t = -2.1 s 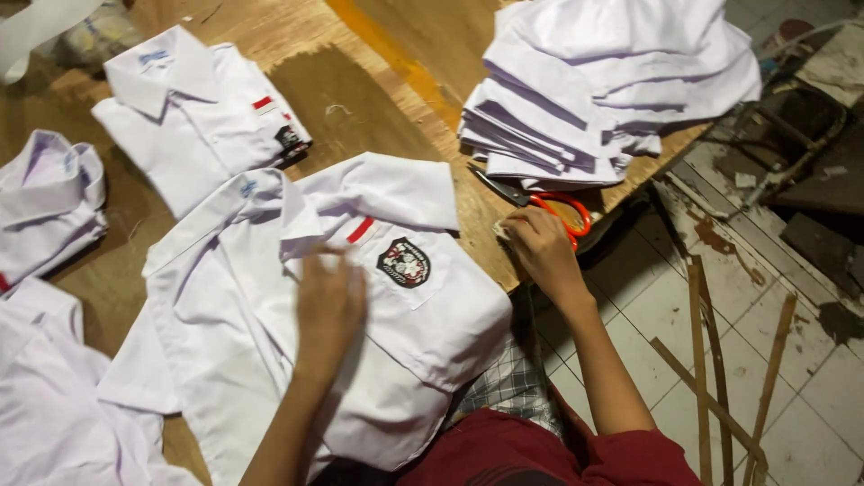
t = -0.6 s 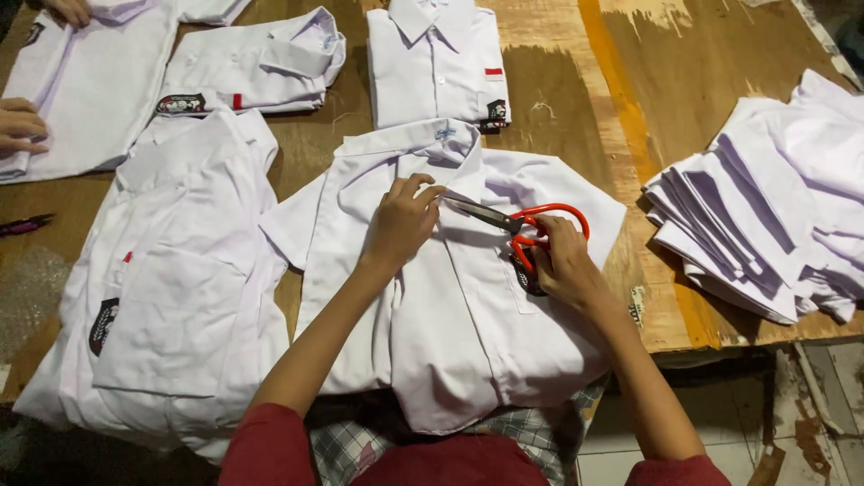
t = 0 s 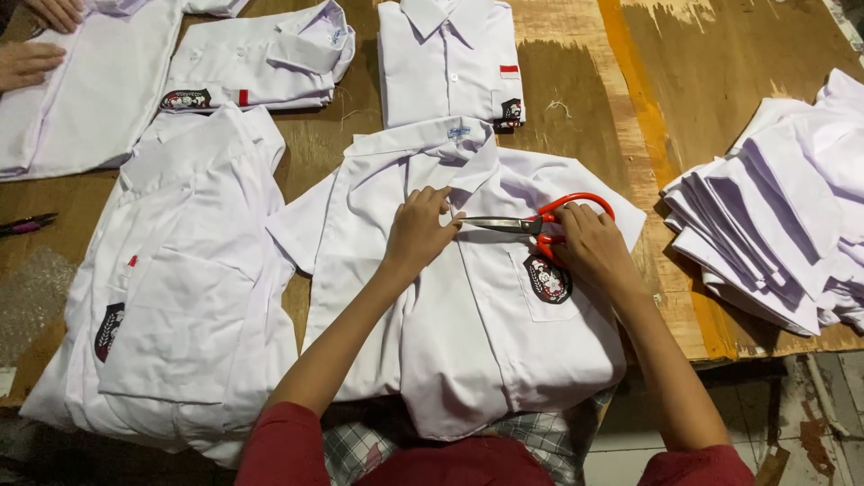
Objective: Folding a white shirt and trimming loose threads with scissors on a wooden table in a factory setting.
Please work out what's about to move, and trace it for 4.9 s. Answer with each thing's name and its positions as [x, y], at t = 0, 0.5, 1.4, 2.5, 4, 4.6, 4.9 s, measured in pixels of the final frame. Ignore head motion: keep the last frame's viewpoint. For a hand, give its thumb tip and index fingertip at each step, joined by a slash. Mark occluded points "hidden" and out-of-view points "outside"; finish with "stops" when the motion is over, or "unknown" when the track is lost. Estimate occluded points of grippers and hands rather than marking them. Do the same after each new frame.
red-handled scissors: [537, 227] [542, 215] [530, 204] [524, 206] [541, 254] [550, 251] [566, 256]
left hand: [460, 214]/[450, 195] [454, 211]/[449, 183] [452, 207]/[448, 176] [450, 210]/[446, 173] [458, 205]/[462, 205] [448, 200]/[456, 202] [465, 225]/[472, 221]
right hand: [552, 242]/[555, 211] [559, 242]/[569, 207] [535, 233]/[546, 197] [525, 231]/[537, 205] [554, 278]/[560, 248] [562, 276]/[570, 247] [564, 276]/[584, 255]

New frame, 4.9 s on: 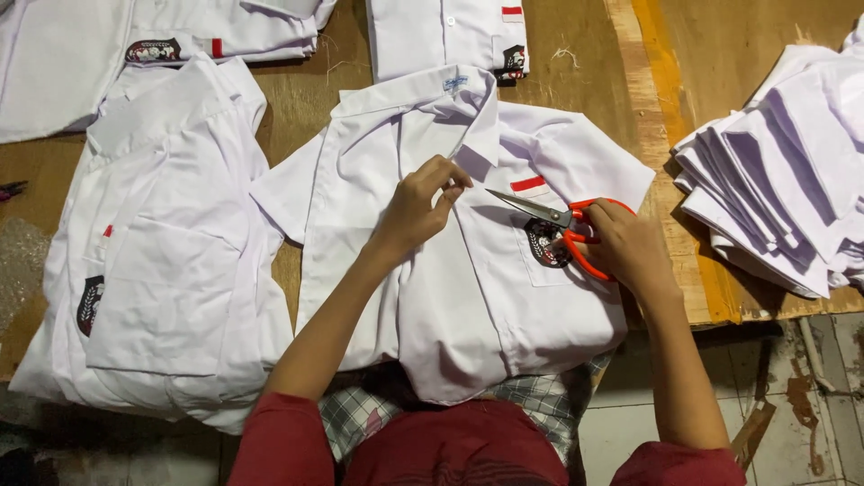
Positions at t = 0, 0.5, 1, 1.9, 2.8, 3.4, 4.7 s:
red-handled scissors: [568, 220] [570, 217] [534, 203] [631, 245] [596, 244] [588, 255] [572, 242]
left hand: [462, 188]/[469, 184] [531, 272]/[535, 265] [523, 222]/[513, 187] [478, 225]/[493, 209] [502, 205]/[496, 205] [515, 198]/[506, 201] [443, 257]/[425, 265]
right hand: [565, 241]/[587, 219] [563, 240]/[584, 216] [523, 235]/[535, 204] [636, 274]/[643, 253] [592, 277]/[612, 246] [594, 293]/[615, 258] [574, 271]/[590, 237]

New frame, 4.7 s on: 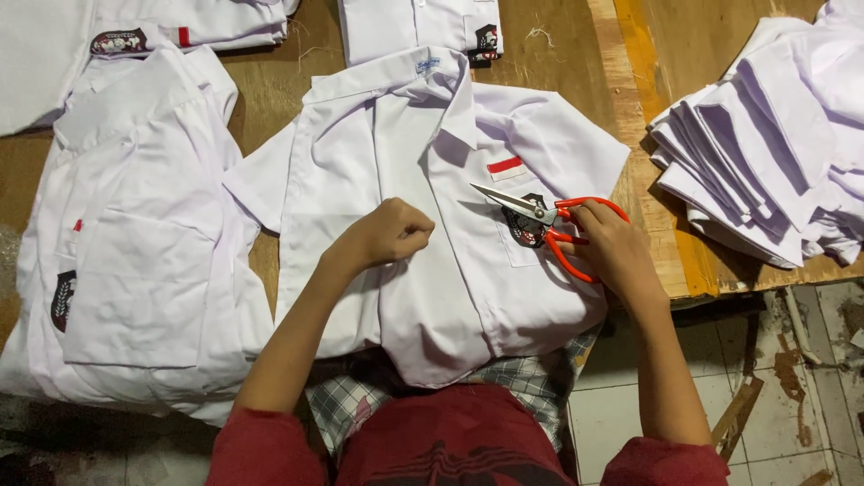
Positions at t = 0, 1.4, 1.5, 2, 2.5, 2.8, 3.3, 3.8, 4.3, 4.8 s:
red-handled scissors: [551, 219] [538, 202] [538, 202] [531, 204] [531, 201] [531, 201] [522, 196] [517, 195] [516, 194] [550, 227]
left hand: [421, 238]/[403, 247] [441, 198]/[438, 194] [438, 198]/[434, 194] [422, 208]/[430, 204] [437, 212]/[431, 221] [436, 211]/[430, 214] [436, 206]/[434, 210] [437, 206]/[434, 210] [438, 206]/[433, 209] [453, 208]/[449, 211]
right hand: [554, 248]/[568, 213] [553, 246]/[558, 198] [553, 240]/[562, 195] [551, 227]/[549, 196] [552, 229]/[553, 186] [546, 220]/[551, 183] [537, 214]/[541, 180] [530, 210]/[536, 183] [534, 203]/[539, 185] [566, 255]/[566, 218]

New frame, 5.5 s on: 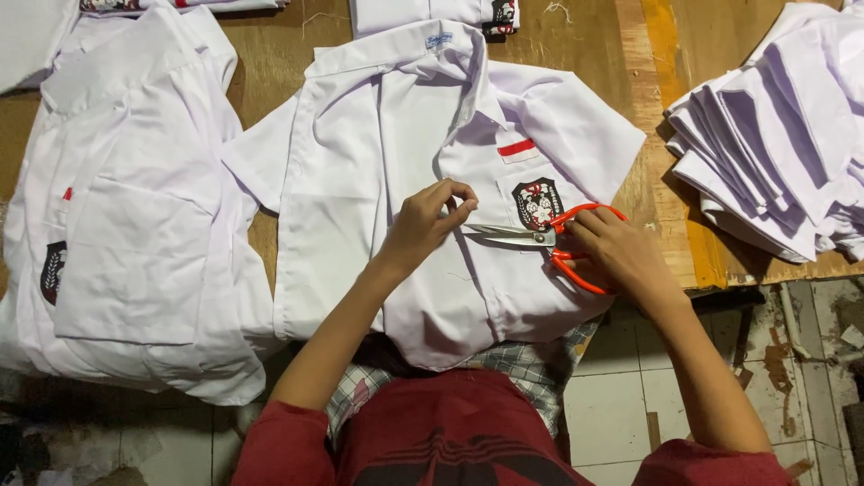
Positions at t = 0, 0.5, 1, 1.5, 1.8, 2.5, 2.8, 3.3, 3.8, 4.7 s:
red-handled scissors: [551, 238] [549, 237] [554, 232] [564, 224] [561, 191] [507, 114] [505, 107] [523, 36] [502, 69] [514, 174]
white short-sleeved shirt with pocket badge: [436, 196] [436, 195] [436, 194] [436, 199] [436, 199] [439, 205] [440, 203] [442, 175] [440, 179] [436, 185]
left hand: [475, 202]/[470, 205] [476, 204]/[471, 204] [468, 201]/[461, 204] [417, 213]/[428, 209] [425, 182]/[420, 179] [365, 121]/[320, 84] [355, 108]/[345, 83] [335, 9]/outside [355, 64]/[349, 38] [430, 191]/[446, 163]
right hand: [566, 262]/[572, 228] [568, 261]/[572, 229] [568, 254]/[578, 228] [568, 249]/[584, 217] [559, 217]/[581, 191] [528, 140]/[532, 107] [528, 118]/[532, 102] [539, 41]/[553, 32] [523, 91]/[529, 64] [528, 201]/[528, 169]

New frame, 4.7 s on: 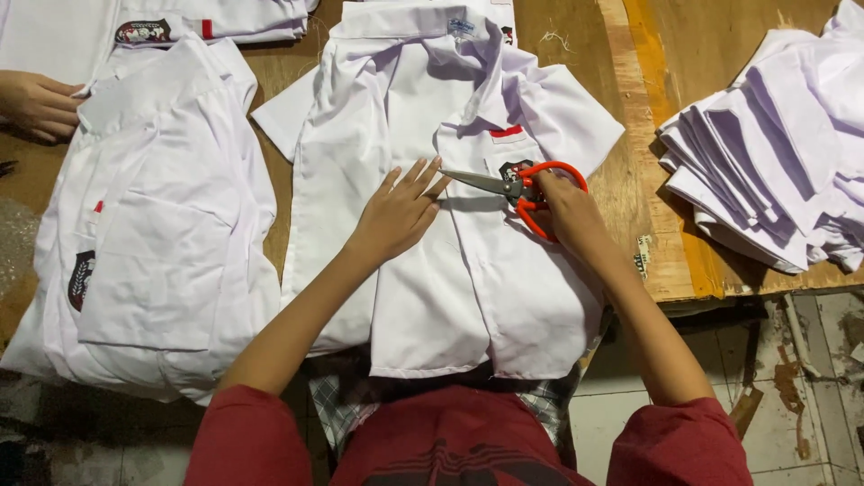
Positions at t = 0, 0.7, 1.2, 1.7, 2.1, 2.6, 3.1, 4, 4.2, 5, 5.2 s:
red-handled scissors: [516, 189] [546, 205] [649, 224] [628, 228] [623, 230] [626, 235] [624, 227] stops
left hand: [436, 204]/[451, 179] [473, 251]/[468, 243] [426, 219]/[431, 210] [407, 254]/[407, 230] [470, 266]/[477, 245] [473, 269]/[483, 248] [387, 232]/[363, 199] [407, 228]/[378, 200] [405, 226]/[378, 199] [403, 225]/[385, 232] [403, 225]/[385, 233]
right hand: [530, 214]/[529, 184] [558, 234]/[562, 199] [636, 251]/[659, 237] [616, 252]/[647, 239] [609, 254]/[638, 241] [610, 244]/[626, 232] [544, 213]/[578, 197] [540, 199]/[563, 205] stops

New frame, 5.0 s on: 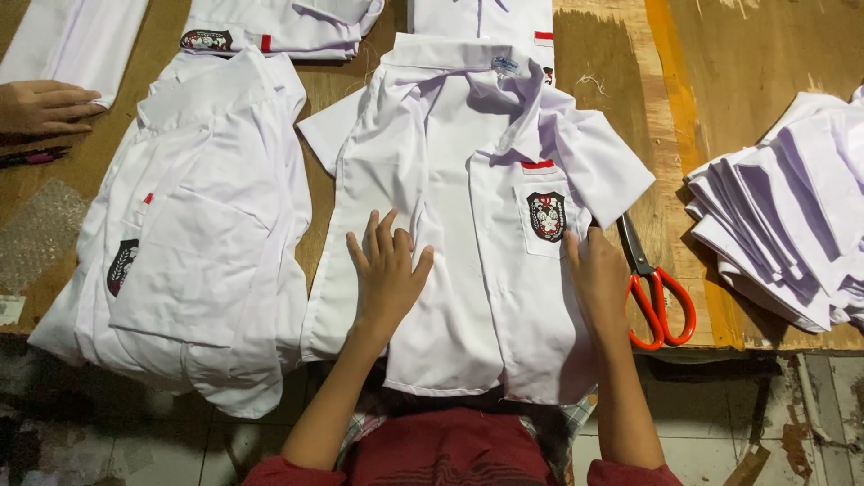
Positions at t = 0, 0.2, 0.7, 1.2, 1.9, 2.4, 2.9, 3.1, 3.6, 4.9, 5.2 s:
white short-sleeved shirt with pocket badge: [466, 223] [466, 223] [467, 225] [472, 218] [474, 199] [470, 204] [468, 202] [465, 202] [467, 201] [464, 209] [464, 209]
left hand: [429, 249]/[411, 254] [430, 249]/[411, 255] [423, 250]/[412, 254] [426, 210]/[419, 214] [400, 150]/[391, 153] [414, 173]/[412, 158] [482, 174]/[492, 160] [481, 165]/[493, 153] [489, 189]/[502, 185] [473, 252]/[477, 248] [477, 262]/[469, 261]
right hand: [567, 237]/[585, 245] [568, 237]/[585, 246] [567, 237]/[585, 247] [563, 199]/[578, 203] [550, 160]/[578, 149] [548, 181]/[582, 159] [492, 267]/[509, 228] [487, 267]/[514, 237] [488, 263]/[494, 229] [587, 295]/[581, 283] [635, 290]/[643, 281]

